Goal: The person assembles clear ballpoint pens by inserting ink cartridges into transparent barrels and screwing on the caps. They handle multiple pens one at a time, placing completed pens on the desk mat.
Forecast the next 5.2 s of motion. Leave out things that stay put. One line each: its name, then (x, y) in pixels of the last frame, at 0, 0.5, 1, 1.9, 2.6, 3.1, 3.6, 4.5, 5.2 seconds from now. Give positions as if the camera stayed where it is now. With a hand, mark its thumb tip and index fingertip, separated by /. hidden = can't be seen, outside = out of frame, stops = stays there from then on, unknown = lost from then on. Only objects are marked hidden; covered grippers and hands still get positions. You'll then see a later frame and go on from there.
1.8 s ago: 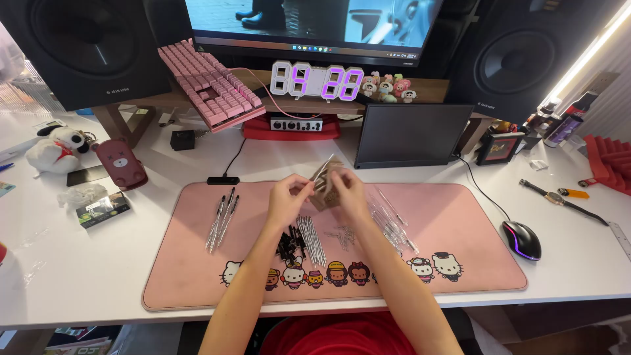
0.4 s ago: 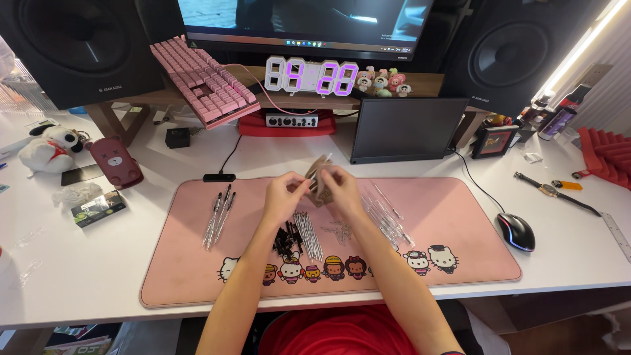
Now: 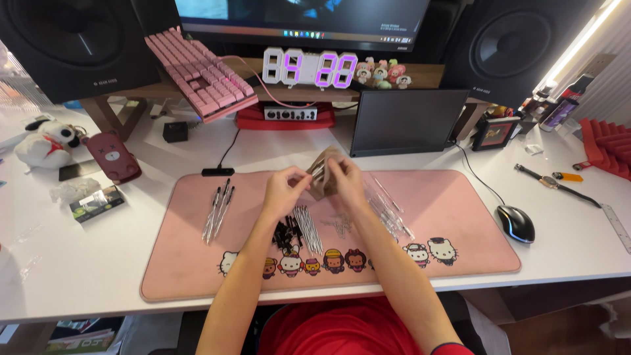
brown cloth: (326, 172) (315, 180) stops
thin white ink cartridge: (317, 171) (296, 150) (305, 171) (328, 171) (339, 161) (336, 163) (339, 161) (335, 164) (314, 176)
clear pen barrel: hidden hidden hidden (272, 183) (306, 187) stops
left hand: (310, 179)/(312, 179) (289, 162)/(291, 163) (305, 170)/(305, 170) (275, 187)/(268, 183) (309, 183)/(311, 179) (312, 187)/(314, 183) (312, 186)/(314, 181) stops
right hand: (327, 157)/(327, 163) (327, 171)/(327, 159) (317, 169)/(313, 164) (335, 160)/(340, 149) (355, 153)/(362, 144) (355, 152)/(362, 144) (357, 152)/(364, 144) (354, 152)/(361, 143) (322, 165)/(323, 159)

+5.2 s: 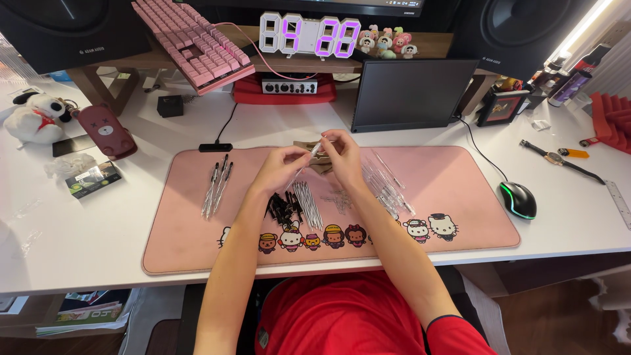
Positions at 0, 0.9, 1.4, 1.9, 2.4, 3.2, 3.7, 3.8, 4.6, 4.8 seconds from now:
clear pen barrel: (304, 164) (300, 162) (297, 162) (292, 156) (266, 158) hidden hidden hidden hidden hidden
left hand: (310, 157)/(312, 153) (306, 152)/(309, 149) (303, 150)/(305, 146) (300, 148)/(299, 145) (270, 163)/(266, 160) (269, 151)/(263, 149) (271, 150)/(265, 146) (271, 150)/(265, 147) (271, 138)/(270, 142) (269, 138)/(269, 142)
right hand: (322, 140)/(322, 134) (317, 145)/(314, 138) (313, 149)/(310, 135) (314, 149)/(313, 131) (319, 146)/(317, 134) (287, 204)/(290, 198) (282, 204)/(286, 196) (283, 203)/(286, 195) (287, 191)/(290, 189) (288, 190)/(289, 189)

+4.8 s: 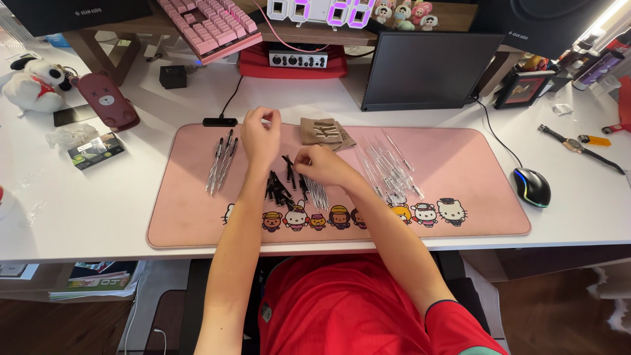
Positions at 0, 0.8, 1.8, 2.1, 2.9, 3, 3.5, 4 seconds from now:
black pen cap: (289, 162) (307, 122) (337, 107) (333, 108) stops
left hand: (276, 114)/(276, 118) (304, 116)/(312, 126) (287, 161)/(291, 152) (298, 177)/(296, 171) (298, 183)/(295, 173) (294, 182)/(293, 172) (304, 194)/(294, 166) (299, 198)/(296, 176)
right hand: (295, 168)/(296, 167) (304, 131)/(304, 131) (334, 118)/(333, 122) (331, 117)/(331, 122) stops

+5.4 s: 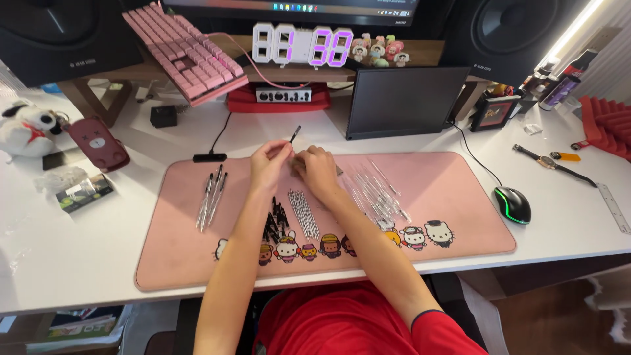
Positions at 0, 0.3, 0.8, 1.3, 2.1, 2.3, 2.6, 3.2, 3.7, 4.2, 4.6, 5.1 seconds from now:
black pen cap: (295, 135) (290, 133) (303, 148) (304, 153) (304, 152) (297, 149) (299, 149) (301, 148) (299, 147) (287, 145) (303, 153) hidden
left hand: (290, 144)/(287, 141) (286, 142)/(283, 138) (304, 152)/(302, 147) (309, 158)/(306, 154) (305, 155)/(303, 150) (295, 144)/(295, 141) (297, 147)/(297, 143) (302, 149)/(300, 145) (296, 145)/(295, 142) (291, 141)/(295, 141) (310, 154)/(306, 152) (313, 160)/(308, 151)
right hand: (297, 168)/(298, 159) (308, 146)/(309, 143) (315, 141)/(312, 139) (314, 141)/(311, 145) (317, 141)/(315, 146) (309, 149)/(311, 153) (311, 148)/(312, 152) (309, 150)/(310, 153) (314, 147)/(315, 151) (314, 146)/(315, 151) (313, 145)/(311, 150) (318, 143)/(319, 152)

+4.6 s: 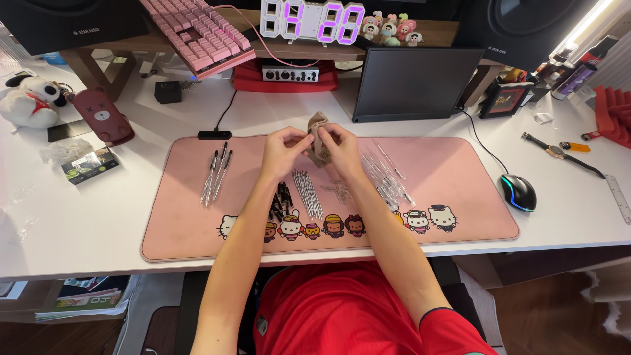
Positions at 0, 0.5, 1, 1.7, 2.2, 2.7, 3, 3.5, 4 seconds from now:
black pen cap: (309, 135) hidden hidden hidden (305, 131) (296, 126) (286, 127) (304, 135) (309, 134)
left hand: (316, 137)/(312, 135) (318, 143)/(313, 133) (312, 136)/(312, 139) (314, 139)/(313, 138) (306, 127)/(309, 134) (297, 122)/(300, 123) (279, 118)/(286, 121) (311, 133)/(310, 137) (310, 135)/(309, 131)
right hand: (319, 127)/(317, 133) (323, 126)/(325, 135) (325, 125)/(326, 134) (323, 125)/(325, 134) (314, 130)/(319, 135) (307, 138)/(314, 139) (317, 130)/(319, 131) (313, 130)/(313, 138) (321, 127)/(322, 136)

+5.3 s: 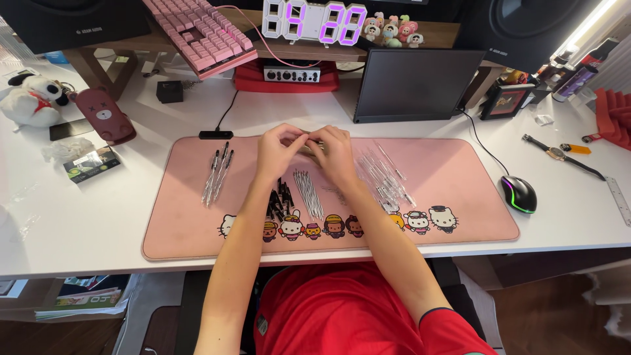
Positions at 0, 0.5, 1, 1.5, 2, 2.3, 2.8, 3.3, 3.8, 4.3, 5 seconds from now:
clear pen barrel: hidden (275, 147) (272, 143) (293, 153) (305, 154) (306, 153) (305, 153) (307, 153) (310, 155) (310, 154) (302, 154)
black pen cap: (311, 139) (327, 128) (331, 127) (333, 134) (335, 133) (336, 133) (334, 131) (336, 132) (333, 131) (331, 131) (321, 132)
left hand: (309, 136)/(305, 133) (280, 148)/(270, 144) (275, 146)/(266, 145) (303, 136)/(305, 134) (313, 146)/(315, 144) (313, 144)/(315, 142) (312, 143)/(314, 142) (315, 144)/(317, 143) (316, 150)/(318, 148) (315, 148)/(317, 147) (312, 141)/(314, 140)
right hand: (306, 142)/(307, 140) (329, 136)/(320, 119) (327, 131)/(325, 118) (337, 124)/(335, 114) (339, 120)/(335, 121) (340, 118)/(336, 119) (344, 118)/(342, 123) (343, 117)/(343, 120) (345, 117)/(346, 119) (336, 121)/(338, 122) (327, 126)/(324, 124)

